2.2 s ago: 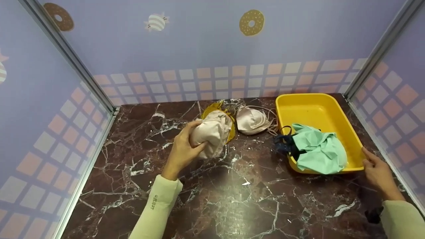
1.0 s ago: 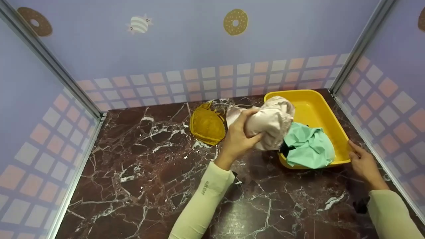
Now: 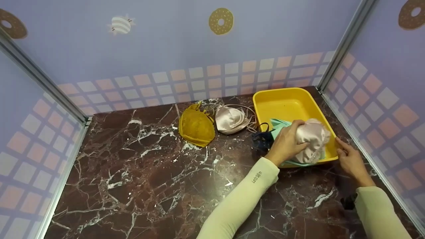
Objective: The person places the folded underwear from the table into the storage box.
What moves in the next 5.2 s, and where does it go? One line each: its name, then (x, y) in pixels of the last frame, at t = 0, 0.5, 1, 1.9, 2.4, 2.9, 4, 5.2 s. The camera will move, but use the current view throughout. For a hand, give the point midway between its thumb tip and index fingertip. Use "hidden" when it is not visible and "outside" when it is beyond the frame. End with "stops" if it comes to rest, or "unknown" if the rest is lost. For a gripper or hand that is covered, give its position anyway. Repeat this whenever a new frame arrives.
mustard yellow lace bra: (197, 125) (197, 125) (197, 125) (197, 125) (197, 125) (197, 125) (193, 128) (192, 148)
left hand: (304, 131) (291, 127) (296, 142) (295, 137) (278, 130) (243, 118) (199, 127) (189, 134)

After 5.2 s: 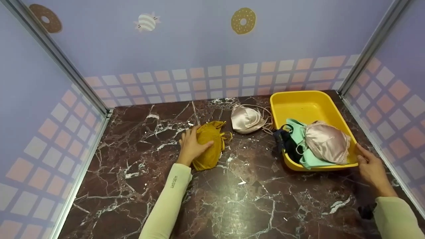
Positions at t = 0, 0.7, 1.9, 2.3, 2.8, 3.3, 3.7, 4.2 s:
mustard yellow lace bra: (209, 144) (209, 143) (216, 133) (233, 125) (252, 123) (270, 114) (286, 101) (302, 88)
left hand: (205, 131) (204, 139) (209, 130) (224, 124) (241, 119) (258, 110) (273, 102) (290, 93)

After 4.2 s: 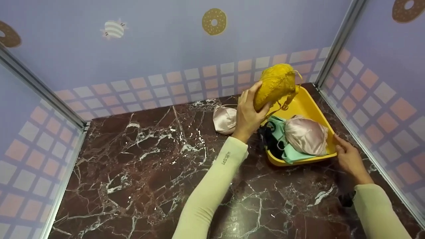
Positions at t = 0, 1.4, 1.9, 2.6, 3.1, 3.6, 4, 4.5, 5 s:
mustard yellow lace bra: (276, 85) (279, 114) stops
small champagne satin string bra: (225, 119) (225, 119) (225, 119) (226, 118) (225, 118) (215, 120) (209, 123) (205, 130) (202, 142)
left hand: (264, 91) (269, 114) (269, 118) (242, 118) (234, 121) (226, 124) (218, 128) (211, 137) (205, 146)

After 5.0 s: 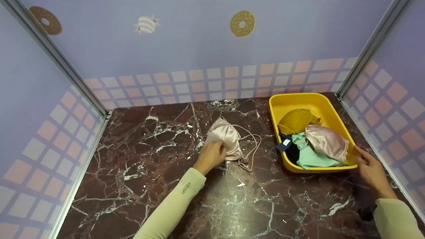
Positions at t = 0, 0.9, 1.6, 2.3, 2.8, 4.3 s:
small champagne satin string bra: (224, 139) (226, 140) (228, 140) (229, 127) (258, 110) (308, 132)
left hand: (221, 144) (218, 132) (219, 132) (222, 120) (250, 109) (296, 128)
right hand: (356, 148) (348, 135) stops

